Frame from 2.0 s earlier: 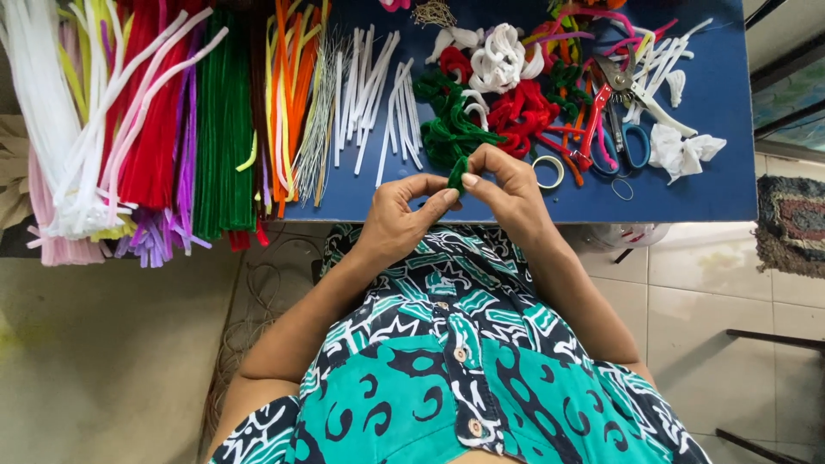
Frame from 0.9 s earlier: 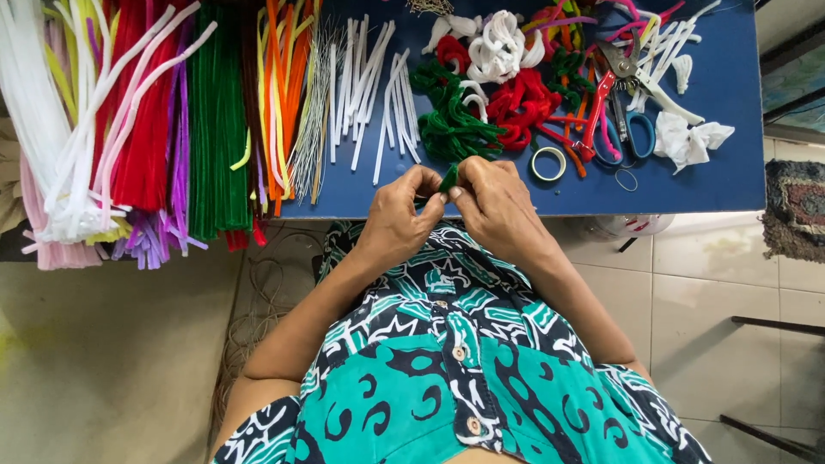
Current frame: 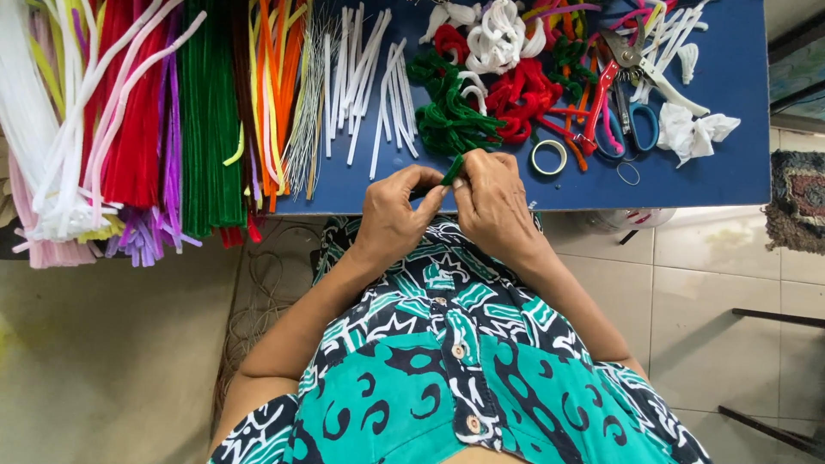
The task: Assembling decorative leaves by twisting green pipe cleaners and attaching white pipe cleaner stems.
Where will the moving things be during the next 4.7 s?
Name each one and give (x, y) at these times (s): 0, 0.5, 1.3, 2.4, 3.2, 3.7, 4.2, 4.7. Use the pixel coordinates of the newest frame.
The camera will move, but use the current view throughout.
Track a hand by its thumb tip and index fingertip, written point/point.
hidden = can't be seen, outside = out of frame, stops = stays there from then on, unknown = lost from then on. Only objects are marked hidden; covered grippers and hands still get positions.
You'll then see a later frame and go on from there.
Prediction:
green pipe cleaner leaf: (452, 171) (448, 172) (452, 173) (432, 161) (434, 174) (437, 175) (434, 182) (435, 186)
left hand: (441, 186)/(444, 181) (438, 188)/(441, 184) (443, 186)/(448, 189) (440, 176)/(439, 175) (437, 178)/(428, 189) (416, 165)/(430, 165) (426, 179)/(426, 181) (428, 181)/(426, 188)
right hand: (460, 179)/(462, 185) (454, 180)/(459, 188) (459, 180)/(457, 178) (448, 180)/(432, 183) (439, 192)/(449, 215) (448, 192)/(446, 212) (449, 198)/(446, 217) (452, 201)/(450, 222)

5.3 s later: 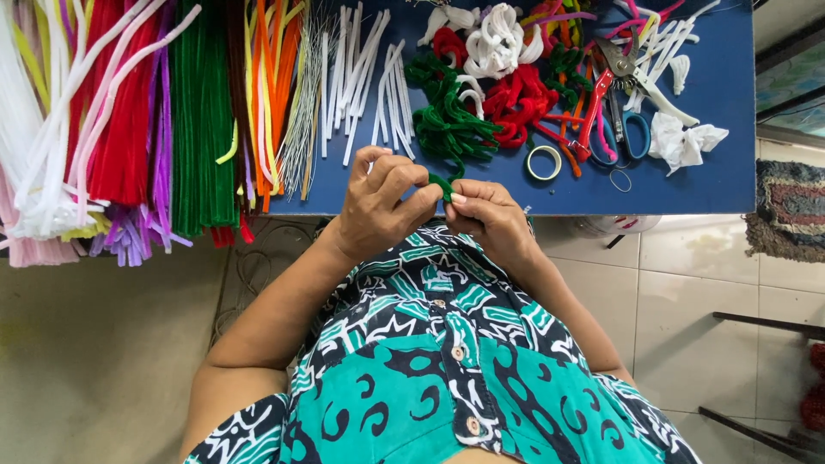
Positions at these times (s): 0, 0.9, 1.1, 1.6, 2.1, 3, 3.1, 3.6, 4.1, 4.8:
green pipe cleaner leaf: (441, 186) (445, 185) (446, 187) (446, 193) (453, 190) (445, 189) (445, 192) (456, 174) (451, 190) (466, 206)
left hand: (438, 187)/(435, 191) (437, 185)/(441, 190) (439, 194)/(441, 194) (433, 174)/(441, 165) (442, 180)/(446, 175) (444, 175)/(445, 167) (443, 180)/(448, 174) (455, 189)/(472, 169) (453, 196)/(461, 212) (458, 218)/(462, 223)
right hand: (455, 200)/(449, 217) (460, 195)/(449, 211) (462, 197)/(455, 215) (455, 199)/(444, 219) (466, 200)/(453, 221) (456, 197)/(451, 219) (456, 198)/(453, 222) (455, 192)/(451, 202) (460, 189)/(452, 167) (479, 205)/(491, 214)

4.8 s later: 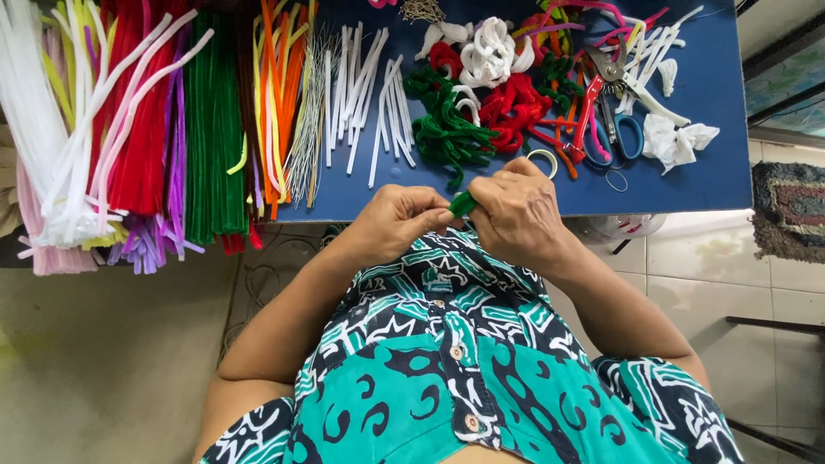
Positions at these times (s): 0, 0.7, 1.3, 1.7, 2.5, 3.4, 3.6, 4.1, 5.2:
green pipe cleaner leaf: (462, 204) (458, 203) (468, 205) (447, 179) (454, 181) (464, 155) (447, 133) (454, 117) (440, 152)
left hand: (453, 215)/(458, 220) (453, 210)/(453, 228) (457, 212)/(457, 230) (443, 194)/(454, 192) (449, 192)/(460, 184) (464, 169)/(470, 169) (448, 147)/(456, 139) (435, 116)/(447, 106) (428, 146)/(424, 113)
right hand: (474, 204)/(485, 211) (474, 195)/(477, 199) (477, 202)/(488, 214) (466, 184)/(453, 170) (473, 168)/(451, 160) (467, 138)/(457, 149) (479, 118)/(457, 124) (464, 137)/(450, 150) (450, 169)/(447, 185)

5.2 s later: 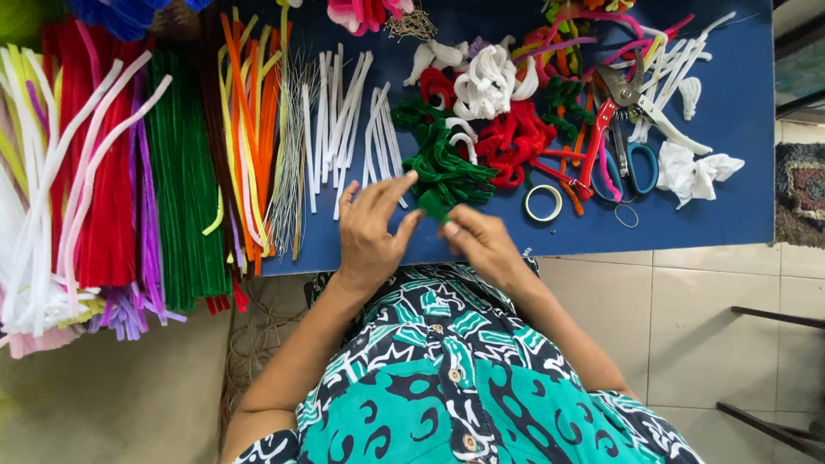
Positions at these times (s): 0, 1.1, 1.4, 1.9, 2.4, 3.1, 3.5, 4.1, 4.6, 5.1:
pile of green pipe cleaner leaves: (446, 165) (443, 173) (439, 175) (441, 171) (442, 177) (452, 184) stops
green pipe cleaner leaf: hidden hidden hidden hidden hidden (447, 95) (486, 66) (487, 67) (482, 104) (483, 121)
twisted green pipe cleaner piece: hidden hidden hidden (418, 121) (415, 110) (407, 121) (404, 125) (416, 119) (432, 125) (446, 131)
left hand: (420, 207)/(415, 173) (404, 177)/(423, 151) (406, 139)/(420, 99) (415, 132)/(425, 112) (401, 116)/(405, 99) (415, 129)/(411, 104) (407, 128)/(407, 106) (420, 129)/(420, 105) (415, 120)/(420, 105) (436, 129)/(440, 118)
right hand: (445, 226)/(443, 240) (474, 174)/(481, 167) (468, 187)/(470, 177) (466, 185)/(469, 176) (468, 215)/(469, 168) (443, 119)/(453, 124) (465, 86)/(451, 71) (466, 85)/(451, 71) (448, 122)/(443, 119) (453, 132)/(458, 131)

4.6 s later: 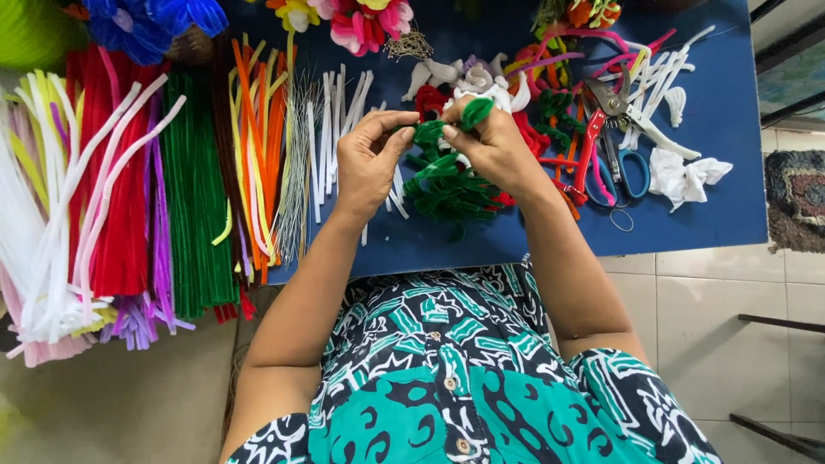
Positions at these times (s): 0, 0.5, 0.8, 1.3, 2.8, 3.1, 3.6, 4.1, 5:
pile of green pipe cleaner leaves: (451, 188) (451, 188) (451, 188) (451, 188) (451, 187) (453, 183) (459, 173) (445, 151) (401, 141)
green pipe cleaner leaf: (476, 112) (477, 128) (474, 138) (580, 97) (588, 90) (600, 76) (608, 77) hidden hidden
twisted green pipe cleaner piece: (429, 133) (442, 139) (492, 126) (559, 109) (571, 103) (581, 94) (582, 99) hidden hidden
bunch of short white pipe cleaners: (394, 193) (394, 193) (394, 193) (394, 193) (394, 193) (394, 193) (394, 193) (394, 193) (344, 173)
left hand: (413, 128)/(417, 114) (433, 137)/(437, 126) (431, 129)/(437, 131) (427, 122)/(430, 125) (445, 245)/(441, 242) (432, 204)/(430, 190) (438, 172)/(439, 161) (427, 156)/(426, 128) (393, 170)/(366, 156)
right hand: (445, 130)/(439, 127) (449, 139)/(454, 138) (449, 145)/(458, 146) (567, 114)/(577, 122) (576, 112)/(580, 111) (590, 98)/(586, 102) (591, 102)/(580, 94) (467, 148)/(468, 130) (404, 166)/(398, 142)

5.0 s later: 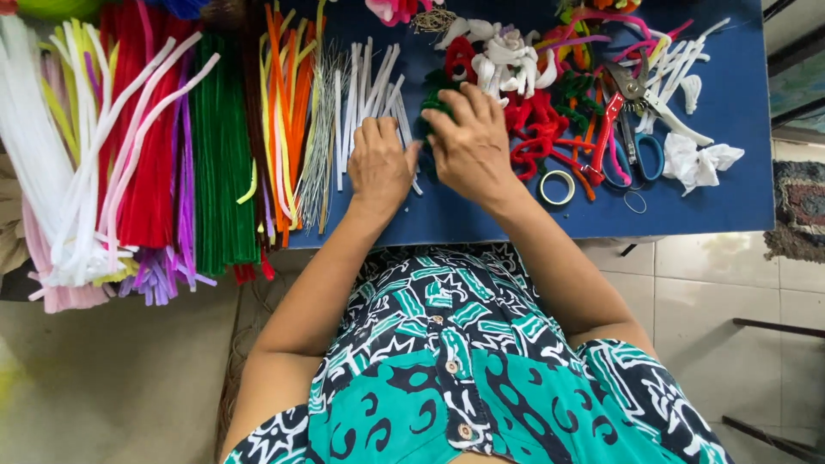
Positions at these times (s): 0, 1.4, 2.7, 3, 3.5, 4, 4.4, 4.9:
pile of green pipe cleaner leaves: (434, 106) (461, 123) stops
bunch of short white pipe cleaners: (397, 113) (401, 179) (359, 147) (365, 143) (395, 155) (411, 158) (402, 160) (397, 162)
single short white pipe cleaner: hidden hidden (412, 160) (418, 160) (444, 126) (408, 143) (412, 155) (422, 141)
left hand: (418, 143)/(393, 127) (421, 175)/(419, 165) (392, 145)/(397, 136) (390, 138)/(399, 129) (397, 148)/(409, 130) (414, 158)/(423, 138) (414, 158)/(422, 138) (408, 155)/(418, 144)
right hand: (432, 135)/(428, 111) (425, 145)/(423, 144) (432, 177)/(428, 186) (437, 173)/(428, 191) (448, 161)/(435, 166) (419, 175)/(417, 182) (424, 182)/(425, 190) (434, 170)/(420, 181)

